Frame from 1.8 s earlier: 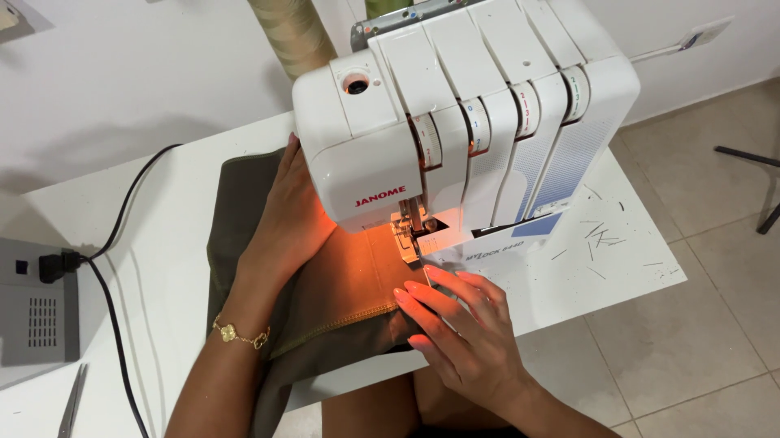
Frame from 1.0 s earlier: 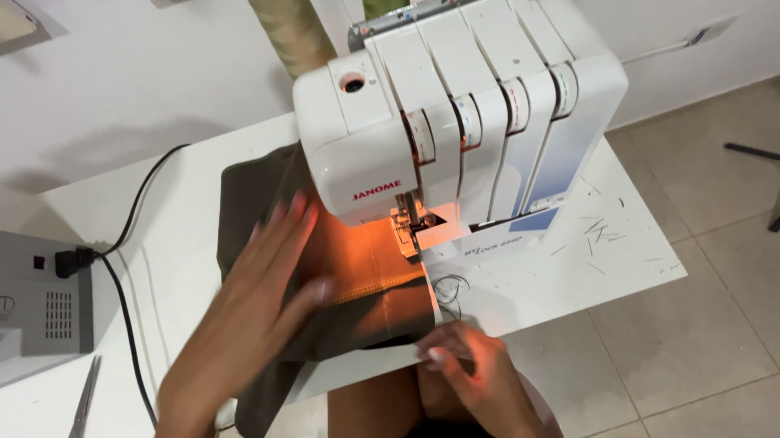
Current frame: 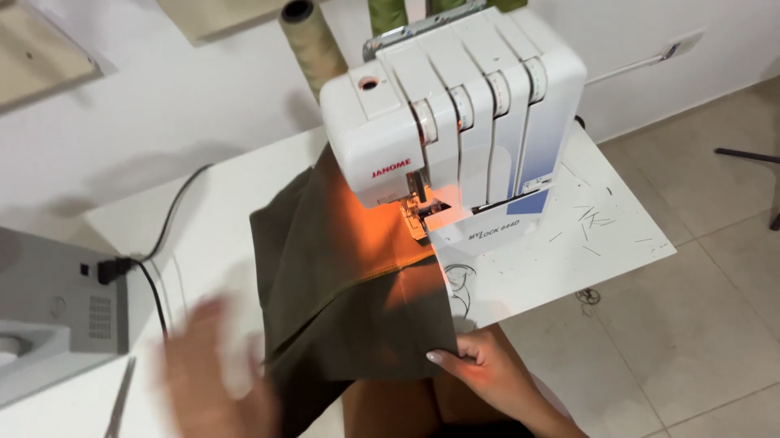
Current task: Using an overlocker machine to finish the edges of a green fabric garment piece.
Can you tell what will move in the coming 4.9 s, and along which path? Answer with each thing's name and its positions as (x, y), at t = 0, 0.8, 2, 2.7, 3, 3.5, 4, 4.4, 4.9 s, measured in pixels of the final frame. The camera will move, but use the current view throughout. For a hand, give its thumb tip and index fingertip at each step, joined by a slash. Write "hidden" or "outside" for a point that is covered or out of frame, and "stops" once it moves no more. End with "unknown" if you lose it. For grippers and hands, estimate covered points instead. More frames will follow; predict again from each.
olive green fabric garment: (347, 282) (335, 288) (333, 280) (335, 274) (335, 273) (333, 270) (336, 266) (338, 261) (341, 258)
left hand: (251, 343)/(222, 300) (395, 269)/(413, 248) (404, 254)/(406, 223) (399, 241)/(398, 211) (392, 237)/(396, 206) (388, 229)/(388, 211) (384, 219)/(376, 216) (381, 212)/(382, 192) (361, 210)/(376, 206)
right hand: (431, 353)/(479, 356) (449, 381)/(485, 392) (450, 373)/(474, 384) (451, 369)/(448, 369) (453, 367)/(447, 372) (453, 364)/(456, 373) (453, 353)/(445, 359) (453, 343)/(443, 355) (453, 330)/(446, 345)

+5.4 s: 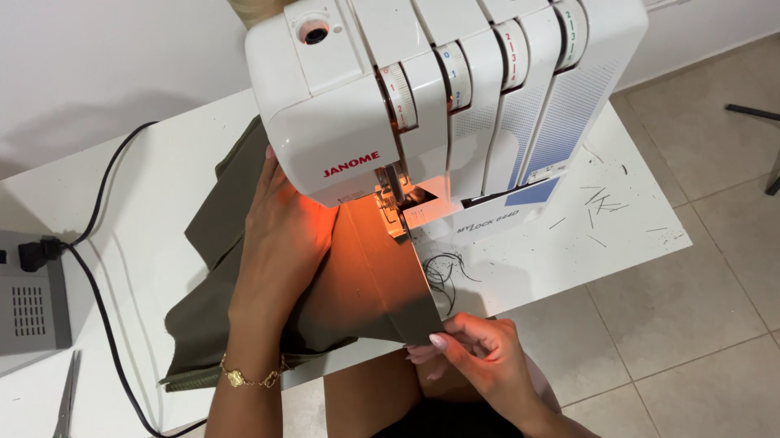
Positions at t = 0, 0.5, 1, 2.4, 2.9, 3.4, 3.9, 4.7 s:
olive green fabric garment: (302, 262) (302, 258) (293, 259) (239, 267) (238, 261) (230, 254) (220, 249) (213, 239)
left hand: (313, 196)/(325, 206) (301, 192)/(330, 172) (308, 178)/(332, 141) (359, 252)/(363, 210) (354, 235)/(361, 212) (351, 219)/(351, 209) (348, 204)/(349, 175) (319, 197)/(338, 204)
right hand: (432, 336)/(425, 349) (432, 327)/(425, 340) (428, 320)/(425, 337) (425, 306)/(406, 302) (424, 300)/(406, 299) (431, 293)/(406, 280) (427, 277)/(400, 266) (431, 270)/(409, 244)

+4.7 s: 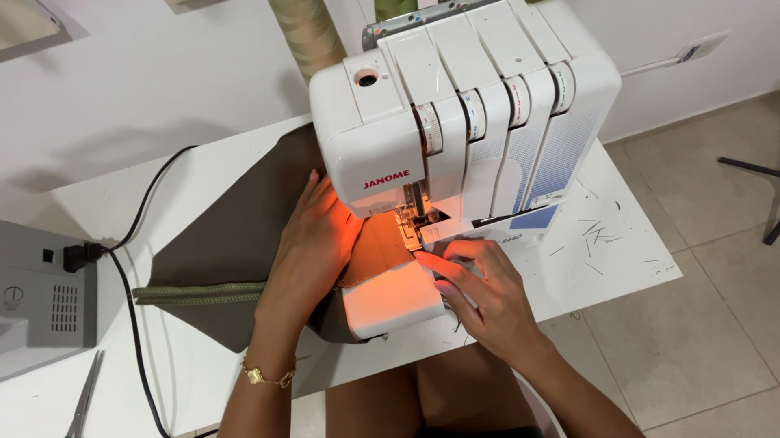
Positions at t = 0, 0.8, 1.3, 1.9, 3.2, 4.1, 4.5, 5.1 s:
olive green fabric garment: (258, 241) (250, 227) (245, 221) (242, 210) (200, 208) (208, 299) (199, 307) outside
left hand: (349, 212)/(364, 218) (330, 203)/(357, 183) (338, 189)/(361, 171) (328, 149)/(308, 147) (244, 102)/(245, 114) (238, 288)/(230, 290) (239, 280)/(237, 270) outside
right hand: (444, 279)/(424, 256) (450, 321)/(444, 306) (469, 305)/(472, 299) (470, 304)/(470, 298) (473, 298)/(472, 297) (383, 248)/(303, 195) (323, 307)/(325, 307) (255, 408)/(262, 284)

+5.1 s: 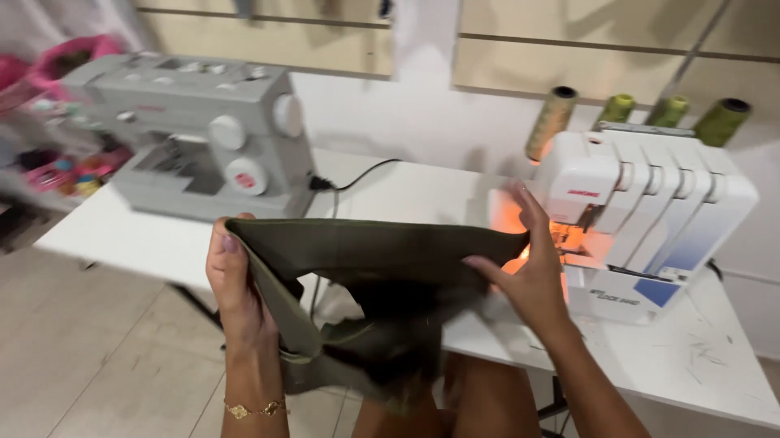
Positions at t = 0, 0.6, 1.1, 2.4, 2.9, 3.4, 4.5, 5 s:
olive green fabric garment: (372, 286) outside outside outside outside outside (450, 391) (450, 391)
left hand: (229, 233)/(241, 246) (184, 376)/(206, 358) outside outside outside outside unknown
right hand: (465, 256)/(521, 185) (340, 409)/(341, 398) (357, 372)/(351, 370) outside (440, 416)/(414, 421) (430, 386)/(408, 398) (530, 372)/(524, 345) (564, 293)/(560, 274)

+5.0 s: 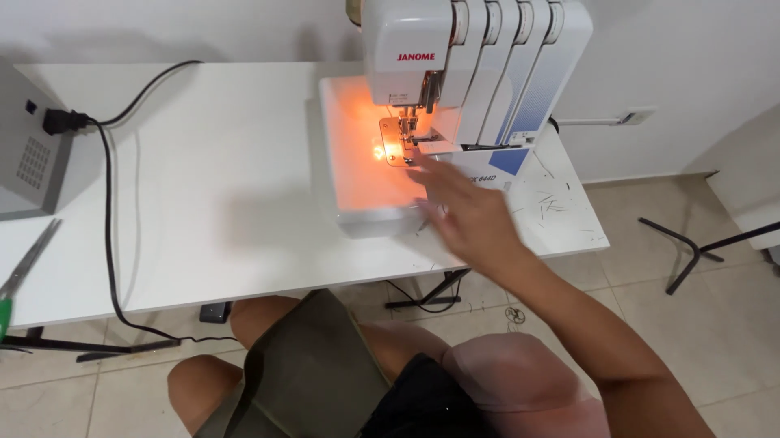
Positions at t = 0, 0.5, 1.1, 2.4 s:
right hand: (416, 200)/(408, 178) (292, 301)/(278, 283) (354, 216)/(368, 162) (392, 354)/(398, 324)

